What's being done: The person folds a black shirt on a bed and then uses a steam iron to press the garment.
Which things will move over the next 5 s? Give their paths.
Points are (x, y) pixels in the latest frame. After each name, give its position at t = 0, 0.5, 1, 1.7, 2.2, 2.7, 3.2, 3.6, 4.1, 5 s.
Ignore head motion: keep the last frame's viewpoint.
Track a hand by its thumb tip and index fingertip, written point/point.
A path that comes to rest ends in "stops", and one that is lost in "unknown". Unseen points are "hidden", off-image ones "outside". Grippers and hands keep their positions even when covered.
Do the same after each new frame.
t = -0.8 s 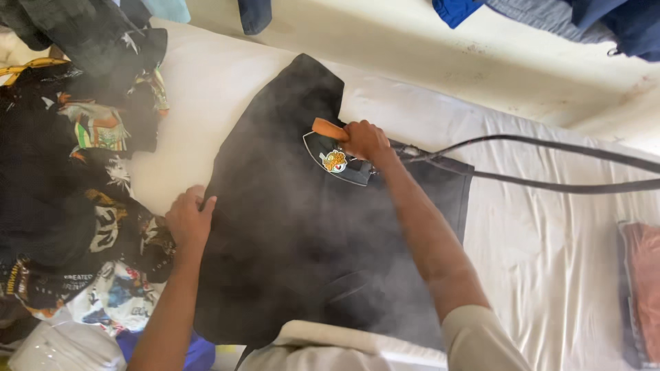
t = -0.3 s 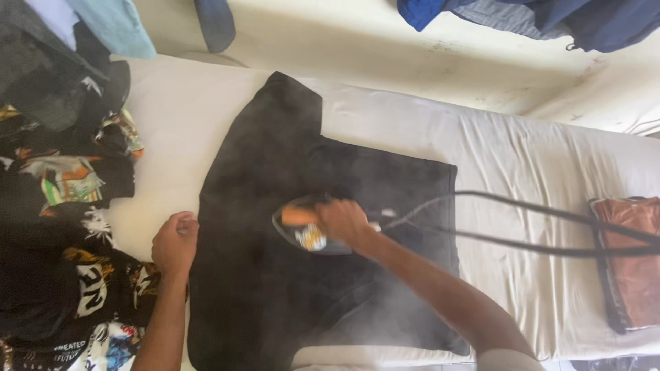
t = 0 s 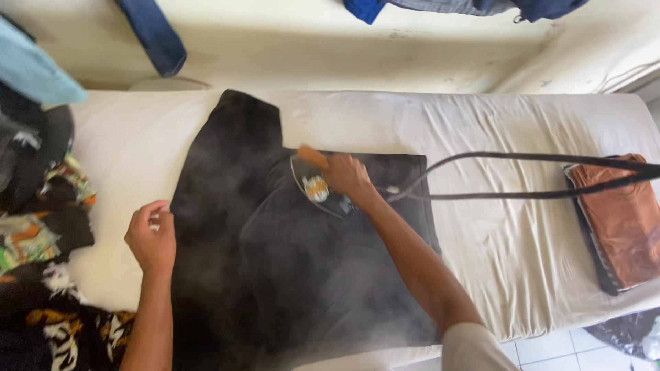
steam iron with orange handle: (325, 181) (402, 223) (398, 248) (400, 205) (332, 192) (343, 183) (315, 185) (264, 264) (398, 196) (454, 150)
left hand: (165, 213)/(167, 204) (408, 151)/(405, 145) (420, 144)/(418, 142) (355, 134)/(361, 131) (174, 252)/(160, 254) (157, 254)/(154, 258) (163, 254)/(159, 255) (118, 300)/(115, 287) (184, 290)/(166, 276) (230, 291)/(234, 277)
right hand: (326, 170)/(332, 172) (413, 221)/(417, 221) (415, 247)/(417, 246) (419, 198)/(412, 186) (334, 189)/(338, 189) (352, 172)/(331, 142) (314, 184)/(307, 164) (252, 268)/(266, 266) (406, 193)/(411, 183) (459, 146)/(477, 122)

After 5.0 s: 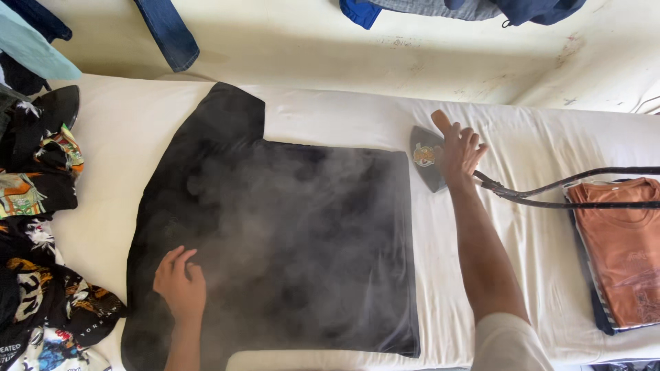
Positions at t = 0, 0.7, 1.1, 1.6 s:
left hand: (189, 265)/(194, 252) (193, 275)/(184, 255) (205, 303)/(200, 280) (190, 366)/(191, 347)
right hand: (439, 151)/(456, 127) (341, 259)/(348, 240) (324, 304)/(334, 279) (366, 366)/(364, 342)

